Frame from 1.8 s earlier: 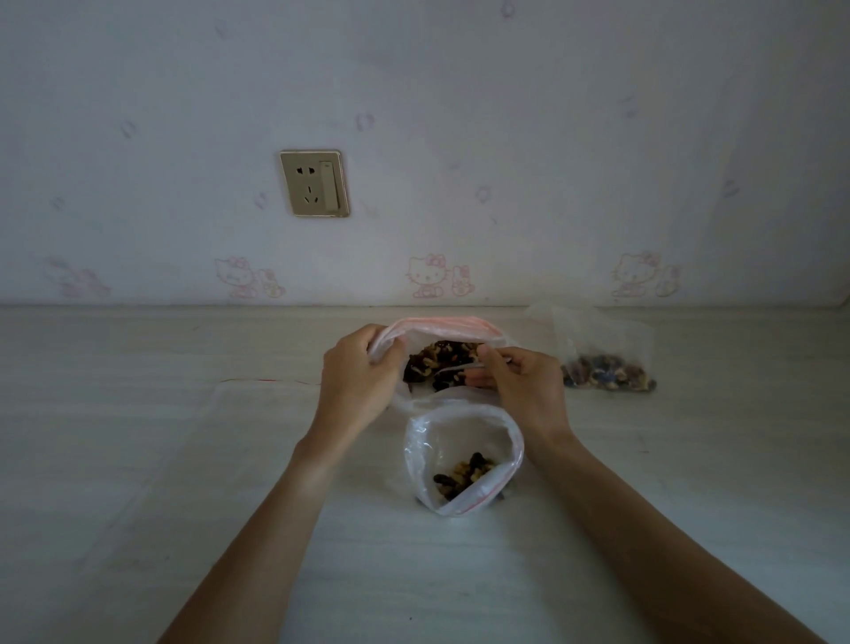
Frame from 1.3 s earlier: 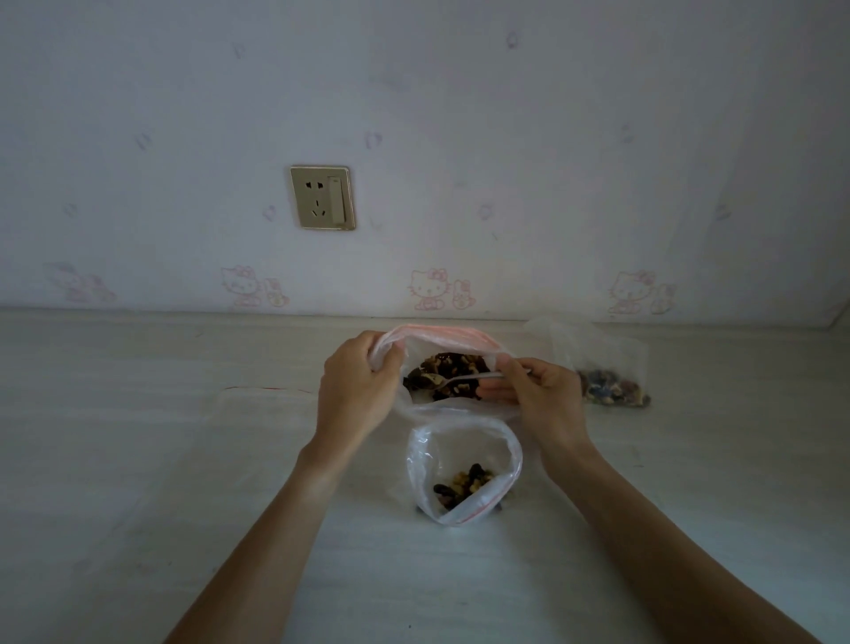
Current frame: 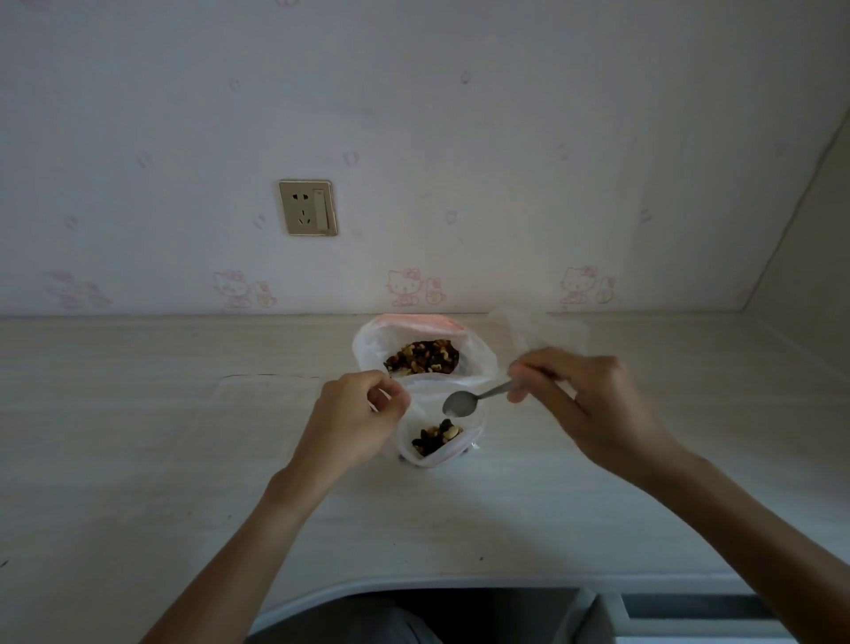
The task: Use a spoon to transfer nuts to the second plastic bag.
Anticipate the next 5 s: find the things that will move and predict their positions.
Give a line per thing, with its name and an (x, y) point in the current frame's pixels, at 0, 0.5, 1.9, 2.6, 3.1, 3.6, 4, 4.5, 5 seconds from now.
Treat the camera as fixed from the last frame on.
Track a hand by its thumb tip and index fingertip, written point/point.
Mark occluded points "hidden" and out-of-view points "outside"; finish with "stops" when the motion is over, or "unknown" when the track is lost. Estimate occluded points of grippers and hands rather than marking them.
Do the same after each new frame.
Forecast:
metal spoon: (489, 393) (468, 346) (447, 355) (438, 354) (462, 345) (482, 377) (492, 394) (472, 359) (424, 360)
left hand: (402, 393)/(403, 400) (388, 356)/(346, 369) (400, 382)/(395, 350) (384, 360)/(383, 347) (371, 341)/(351, 335) (400, 379)/(398, 406) (403, 388)/(402, 394) (380, 359)/(371, 367) (376, 345)/(374, 359)
right hand: (516, 363)/(509, 375) (505, 317)/(491, 338) (468, 328)/(454, 351) (460, 341)/(447, 350) (498, 329)/(481, 339) (530, 346)/(512, 365) (514, 380)/(505, 392) (515, 330)/(497, 343) (447, 336)/(437, 350)

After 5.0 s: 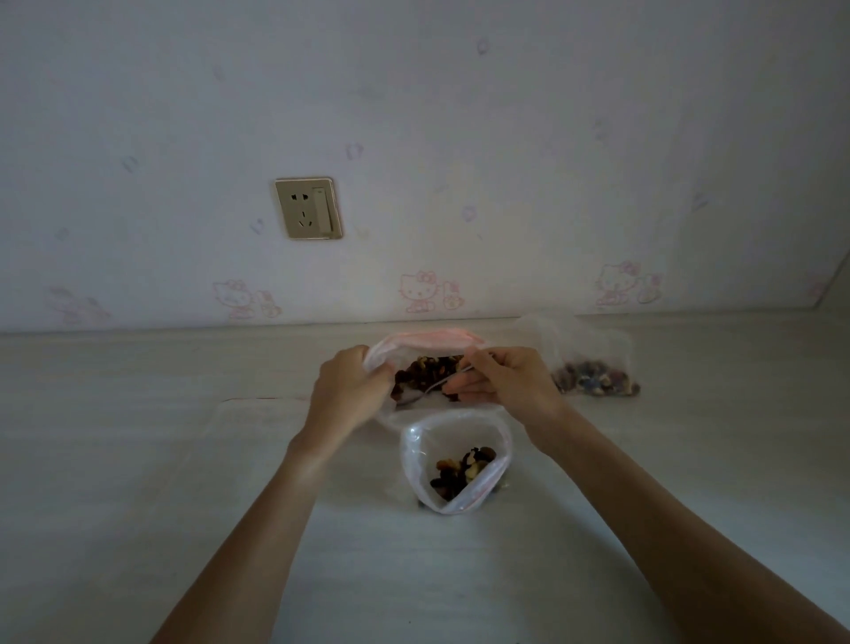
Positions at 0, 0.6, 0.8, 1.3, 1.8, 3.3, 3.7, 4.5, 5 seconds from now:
metal spoon: (442, 381) (449, 380) (450, 377) (450, 375) (452, 370) (484, 453) (496, 402) (464, 393) (452, 381)
left hand: (387, 362)/(386, 379) (386, 355)/(392, 371) (385, 355)/(391, 367) (389, 359)/(396, 371) (387, 358)/(388, 377) (416, 430)/(415, 442) (402, 418)/(397, 441) (394, 413)/(383, 385) (401, 397)/(399, 373)
right hand: (468, 353)/(456, 369) (470, 360)/(458, 378) (475, 360)/(461, 374) (476, 361)/(462, 372) (484, 360)/(469, 369) (525, 440)/(502, 436) (559, 370)/(534, 383) (496, 356)/(486, 380) (479, 356)/(470, 374)

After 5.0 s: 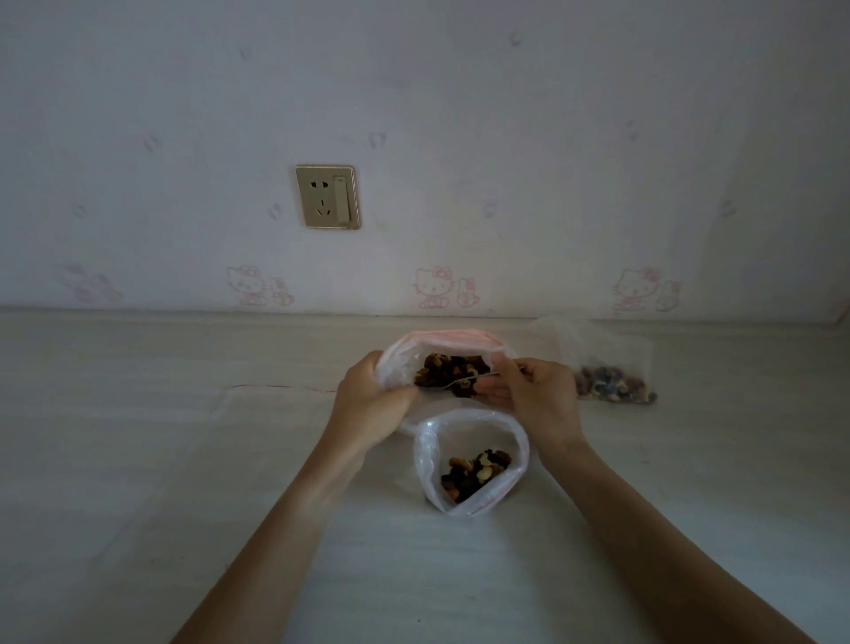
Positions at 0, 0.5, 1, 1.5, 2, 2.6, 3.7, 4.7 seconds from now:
metal spoon: (466, 378) (473, 373) (479, 372) (517, 376) (545, 440) (541, 414) (503, 366) (506, 352)
left hand: (414, 392)/(413, 368) (407, 346)/(420, 359) (401, 342)/(411, 352) (387, 363)/(373, 356) (437, 429)/(432, 436) (435, 423)/(428, 426) (447, 331)/(440, 328) (445, 338)/(433, 322)
right hand: (495, 355)/(485, 373) (502, 357)/(491, 368) (518, 358)/(503, 366) (578, 350)/(557, 365) (587, 406)/(571, 427) (601, 379)/(578, 394) (527, 337)/(520, 353) (533, 335)/(521, 353)

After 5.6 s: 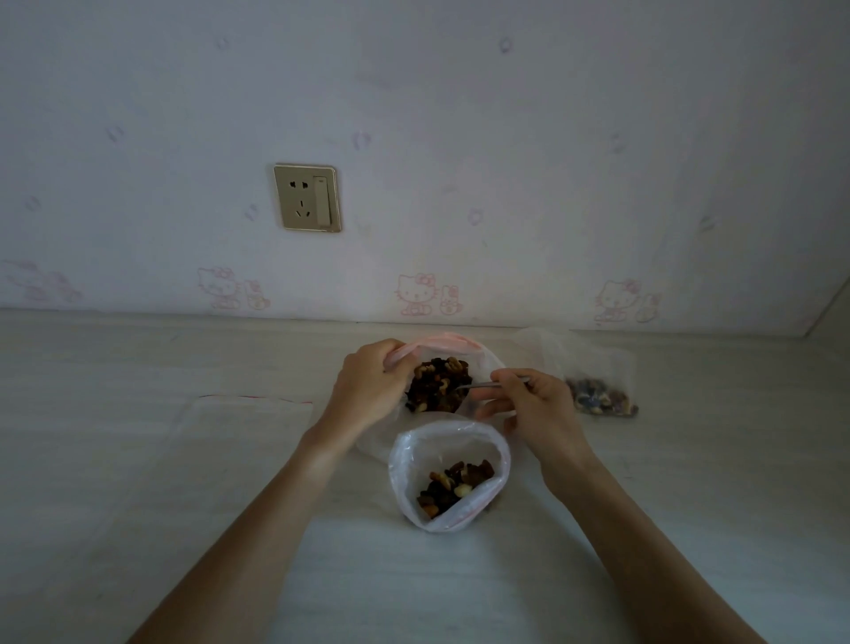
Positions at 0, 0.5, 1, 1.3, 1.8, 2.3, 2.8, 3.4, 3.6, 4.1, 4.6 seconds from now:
metal spoon: (481, 385) (486, 380) (487, 374) (502, 380) (503, 458) (520, 378) (482, 372) (475, 375) (474, 381) (466, 384) (485, 375)
left hand: (415, 349)/(420, 364) (417, 344)/(420, 338) (382, 372)/(377, 353) (415, 415)/(404, 428) (409, 424)/(411, 441) (389, 392)/(381, 403) (423, 361)/(388, 326) (438, 338)/(442, 341) (437, 339)/(442, 339) (432, 331)/(441, 351) (434, 335)/(439, 328)
right hand: (505, 374)/(487, 381) (523, 371)/(501, 377) (531, 367)/(508, 373) (566, 369)/(541, 378) (554, 447)/(526, 460) (569, 363)/(544, 370) (513, 346)/(498, 363) (486, 360)/(474, 371) (494, 368)/(479, 373) (490, 371)/(472, 378) (523, 367)/(500, 373)

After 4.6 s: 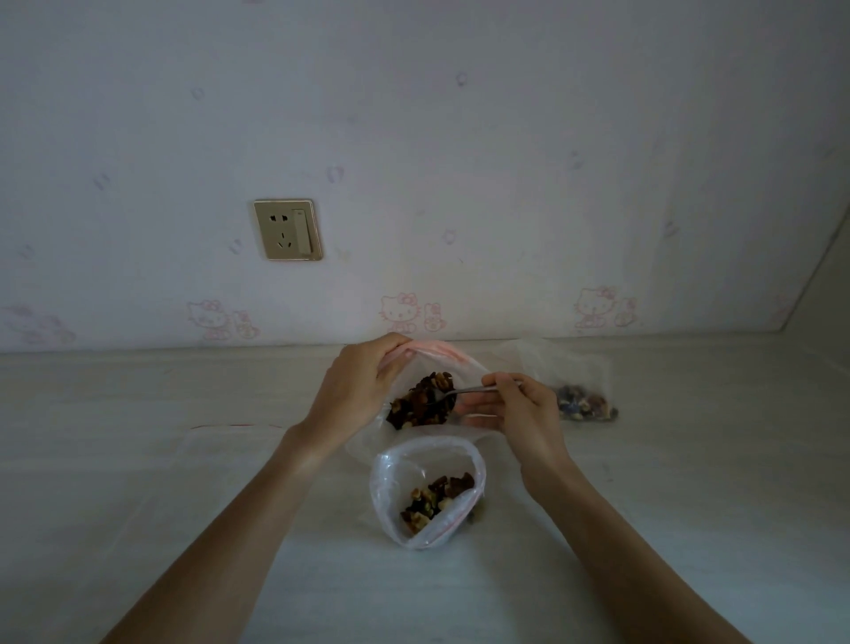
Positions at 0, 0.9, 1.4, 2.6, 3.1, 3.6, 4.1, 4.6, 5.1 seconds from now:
metal spoon: (466, 389) (486, 428) (441, 505) (460, 392) (457, 399) (457, 399) (452, 400) (469, 385) (494, 448)
left hand: (413, 353)/(419, 346) (385, 428)/(377, 469) (384, 452)/(388, 468) (381, 390)/(341, 372) (382, 386)/(387, 403) (379, 381)/(393, 383) (377, 379)/(391, 378) (381, 385)/(363, 360) (394, 454)/(387, 467)
right hand: (502, 379)/(480, 386) (548, 395)/(517, 416) (477, 483)/(462, 492) (499, 366)/(480, 383) (481, 368)/(470, 389) (493, 382)/(473, 394) (490, 387)/(468, 396) (519, 370)/(494, 381) (554, 416)/(527, 436)

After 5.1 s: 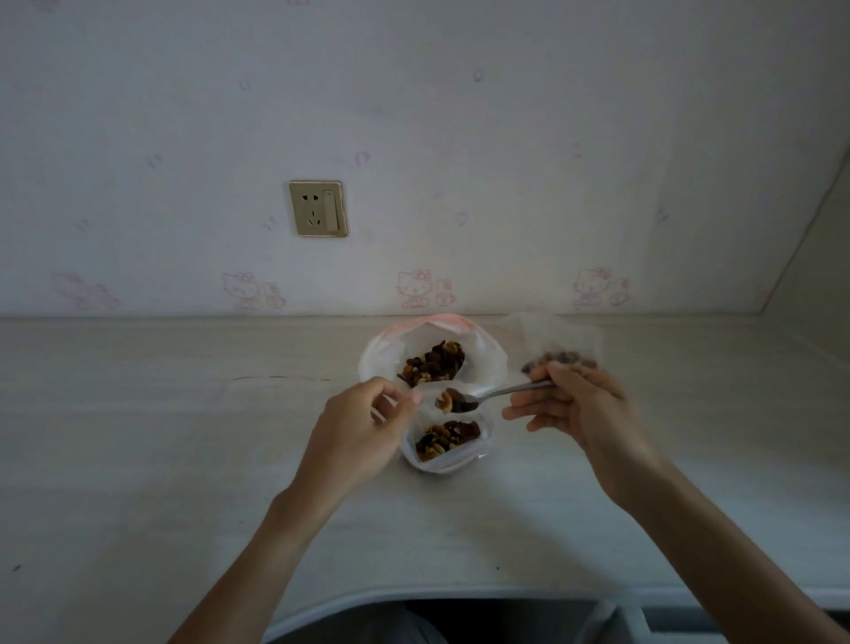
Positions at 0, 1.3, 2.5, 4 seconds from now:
metal spoon: (499, 392) (482, 354) (463, 360) (478, 351)
left hand: (416, 394)/(409, 406) (384, 352)/(348, 355) (412, 386)/(386, 378) (376, 346)/(352, 336)
right hand: (551, 365)/(528, 381) (523, 336)/(501, 348) (486, 332)/(474, 350) (528, 332)/(504, 345)

